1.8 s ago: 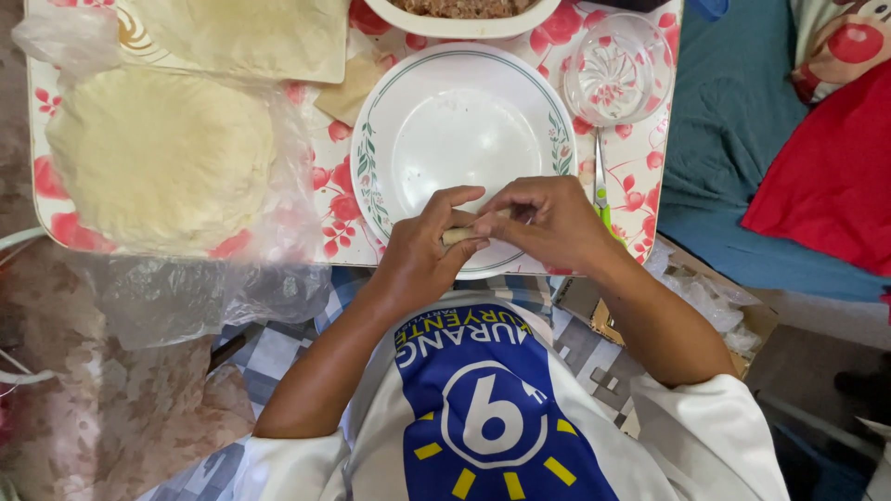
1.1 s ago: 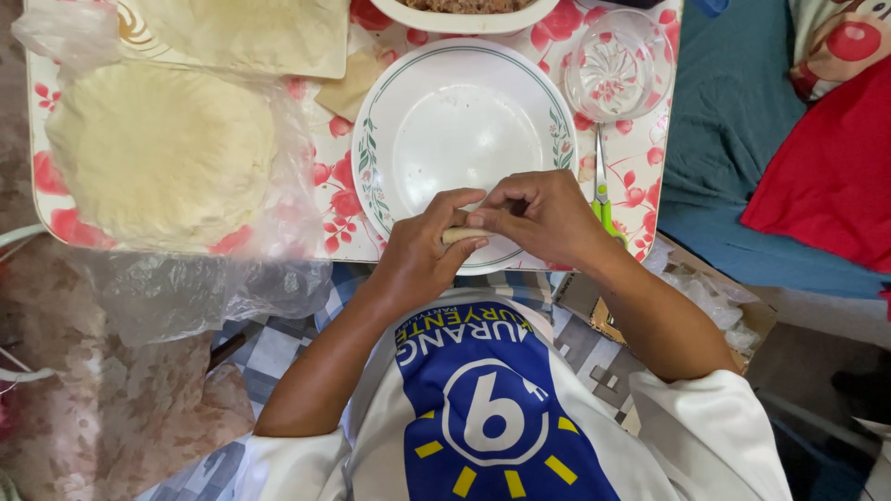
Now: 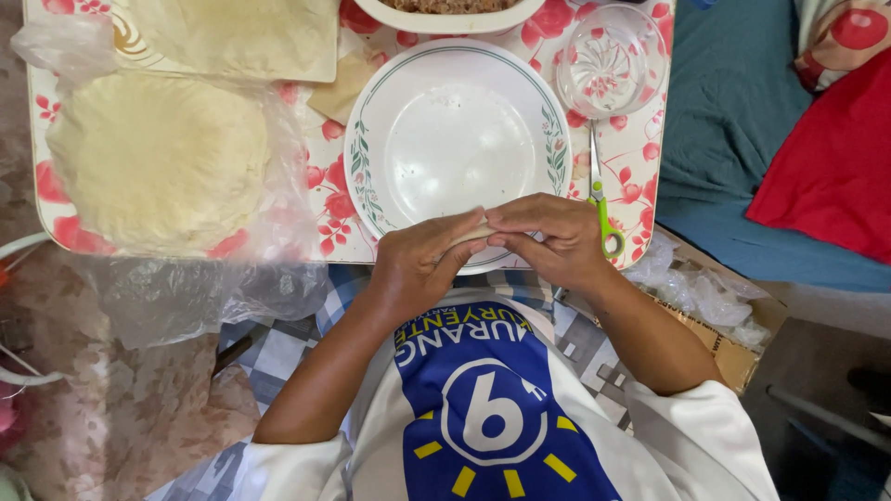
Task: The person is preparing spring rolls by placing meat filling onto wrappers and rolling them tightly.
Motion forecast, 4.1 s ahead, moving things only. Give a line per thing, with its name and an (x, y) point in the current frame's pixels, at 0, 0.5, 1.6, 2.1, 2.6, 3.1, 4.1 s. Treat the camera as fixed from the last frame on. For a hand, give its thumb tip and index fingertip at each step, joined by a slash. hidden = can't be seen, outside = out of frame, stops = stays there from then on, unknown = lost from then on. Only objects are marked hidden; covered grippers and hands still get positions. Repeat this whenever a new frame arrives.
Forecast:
rolled spring roll: (475, 232) (492, 227) (498, 220) (490, 225) (491, 233) (494, 239) (485, 231)
left hand: (480, 244)/(482, 211) (483, 241)/(491, 222) (487, 233)/(496, 215) (491, 237)/(490, 206) (491, 241)/(492, 219) (491, 245)/(504, 231) (485, 242)/(480, 198)
right hand: (491, 239)/(491, 221) (498, 242)/(499, 215) (505, 240)/(505, 232) (528, 237)/(538, 202) (506, 255)/(507, 251) (501, 245)/(505, 227) (573, 217)/(567, 207)

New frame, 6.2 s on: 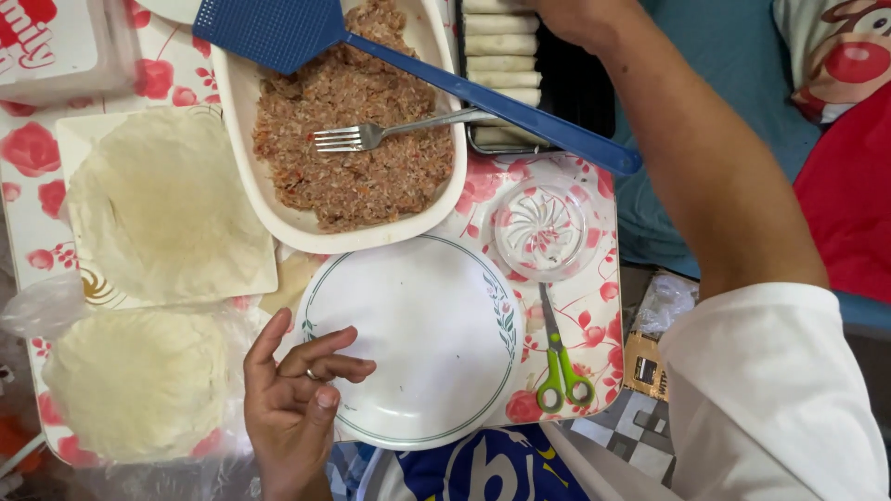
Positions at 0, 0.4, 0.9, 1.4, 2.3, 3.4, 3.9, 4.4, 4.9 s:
left hand: (330, 392)/(284, 316) (324, 400)/(275, 327) (323, 401)/(273, 330) (334, 393)/(341, 388) outside (213, 304)/(175, 280) (266, 259)/(228, 231) (236, 264)/(214, 246) (241, 260)/(219, 245)
right hand: (570, 17)/(581, 20) (577, 65)/(587, 71) unknown

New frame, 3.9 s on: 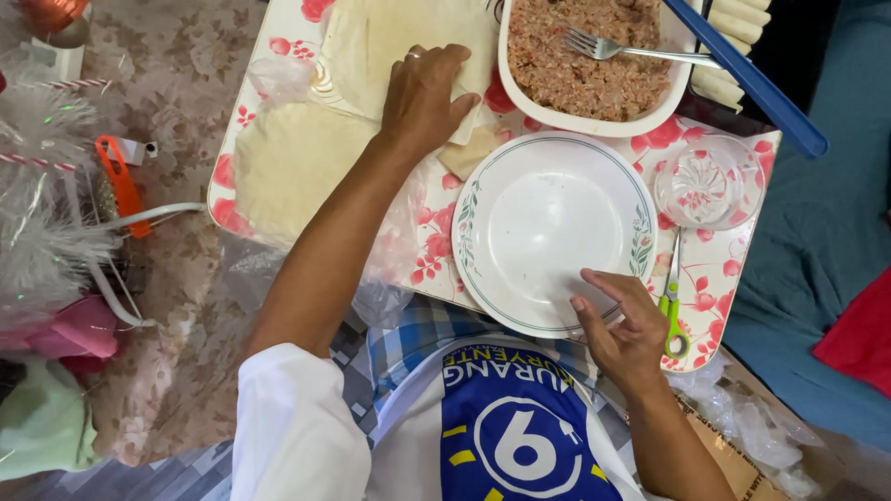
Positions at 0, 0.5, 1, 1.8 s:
left hand: (471, 98)/(465, 55) (450, 89)/(454, 59) (458, 85)/(463, 58) (443, 69)/(438, 40)
right hand: (575, 299)/(588, 275) (580, 291)/(592, 270) (576, 291)/(587, 267) (545, 251)/(557, 226)

